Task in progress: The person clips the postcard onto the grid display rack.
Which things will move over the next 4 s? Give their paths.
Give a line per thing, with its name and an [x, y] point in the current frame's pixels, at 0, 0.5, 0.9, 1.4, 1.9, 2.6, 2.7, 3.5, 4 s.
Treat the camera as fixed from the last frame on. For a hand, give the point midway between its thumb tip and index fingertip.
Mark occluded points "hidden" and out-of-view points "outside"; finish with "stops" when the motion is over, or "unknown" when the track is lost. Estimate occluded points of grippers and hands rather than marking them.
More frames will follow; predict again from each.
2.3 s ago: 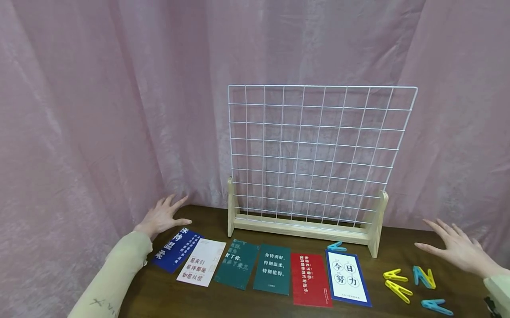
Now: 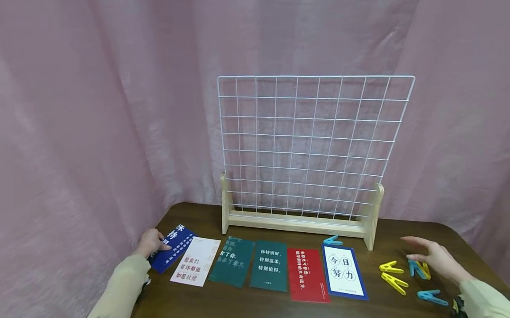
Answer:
dark blue postcard: [172, 247] [170, 245] [168, 240] [167, 232] [165, 217] [183, 186] [186, 181] [206, 166] [219, 160]
yellow clothespin: [425, 270] [425, 270] [425, 270] [427, 269] [431, 258] [424, 215] [421, 211] [397, 188] [369, 172]
left hand: [165, 244] [160, 239] [157, 233] [157, 227] [157, 214] [171, 185] [174, 180] [192, 166] [205, 159]
right hand: [400, 247] [407, 253] [414, 262] [425, 267] [431, 258] [424, 217] [423, 213] [399, 189] [371, 174]

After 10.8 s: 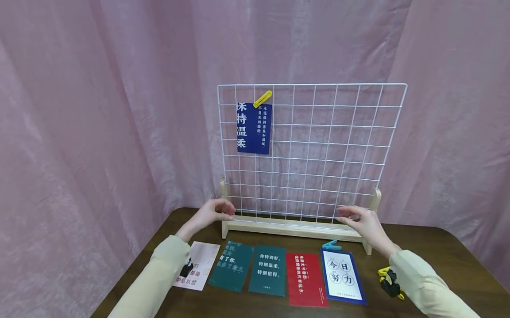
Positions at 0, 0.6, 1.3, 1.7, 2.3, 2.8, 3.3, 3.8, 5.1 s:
pale pink postcard: [198, 266] [198, 266] [198, 266] [198, 266] [197, 265] [195, 262] [186, 250] [183, 232] [231, 206]
light blue clothespin: [331, 246] [331, 246] [331, 246] [331, 246] [331, 246] [330, 247] [327, 235] [325, 226] [323, 206]
left hand: [231, 213] [217, 229] [200, 241] [198, 246] [196, 247] [192, 244] [180, 229] [177, 210] [221, 184]
right hand: [336, 214] [333, 235] [332, 241] [331, 241] [331, 243] [329, 246] [326, 235] [326, 225] [324, 207]

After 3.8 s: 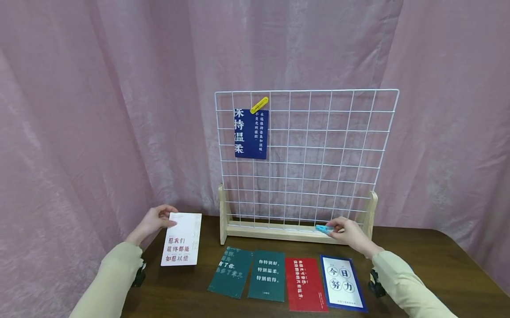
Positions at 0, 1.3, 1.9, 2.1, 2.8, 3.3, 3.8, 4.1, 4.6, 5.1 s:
pale pink postcard: [182, 238] [229, 212] [244, 203] [247, 202] [250, 199] [248, 199] [249, 197] stops
light blue clothespin: [324, 230] [320, 210] [307, 200] [297, 193] [270, 179] [267, 175] [263, 175] stops
left hand: [175, 217] [219, 190] [233, 183] [236, 182] [239, 181] stops
right hand: [325, 229] [322, 210] [309, 199] [300, 193] [272, 177] [269, 174] [265, 173] [265, 172] [262, 171] [260, 173]

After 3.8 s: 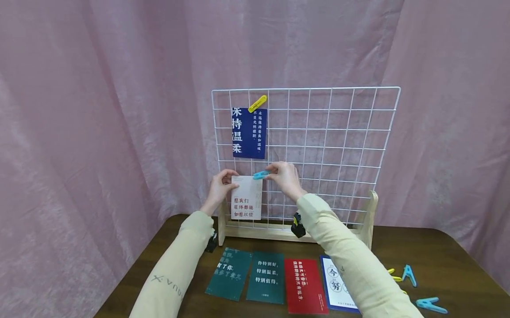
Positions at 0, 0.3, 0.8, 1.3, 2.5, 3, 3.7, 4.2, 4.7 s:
left hand: [236, 180] [236, 178] [237, 177] [236, 177] [234, 178] [227, 178] [235, 194] [237, 217] [233, 241]
right hand: [263, 173] [263, 171] [260, 171] [259, 173] [268, 176] [280, 186] [304, 201] [314, 218] [326, 237]

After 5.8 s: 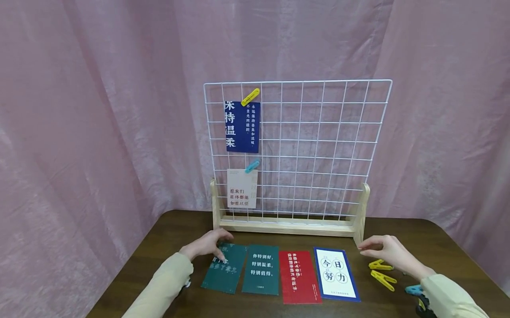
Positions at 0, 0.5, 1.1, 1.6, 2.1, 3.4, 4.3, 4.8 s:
dark green postcard with faded lettering: [224, 269] [225, 269] [225, 270] [223, 264] [222, 256] [222, 226] [249, 202] [254, 195]
yellow clothespin: [379, 265] [379, 265] [379, 265] [378, 265] [377, 256] [372, 233] [367, 203] [357, 189]
left hand: [228, 248] [229, 251] [228, 254] [223, 244] [222, 232] [219, 204] [240, 183] [246, 175]
right hand: [357, 249] [368, 255] [376, 262] [377, 265] [375, 255] [371, 231] [368, 204] [358, 190]

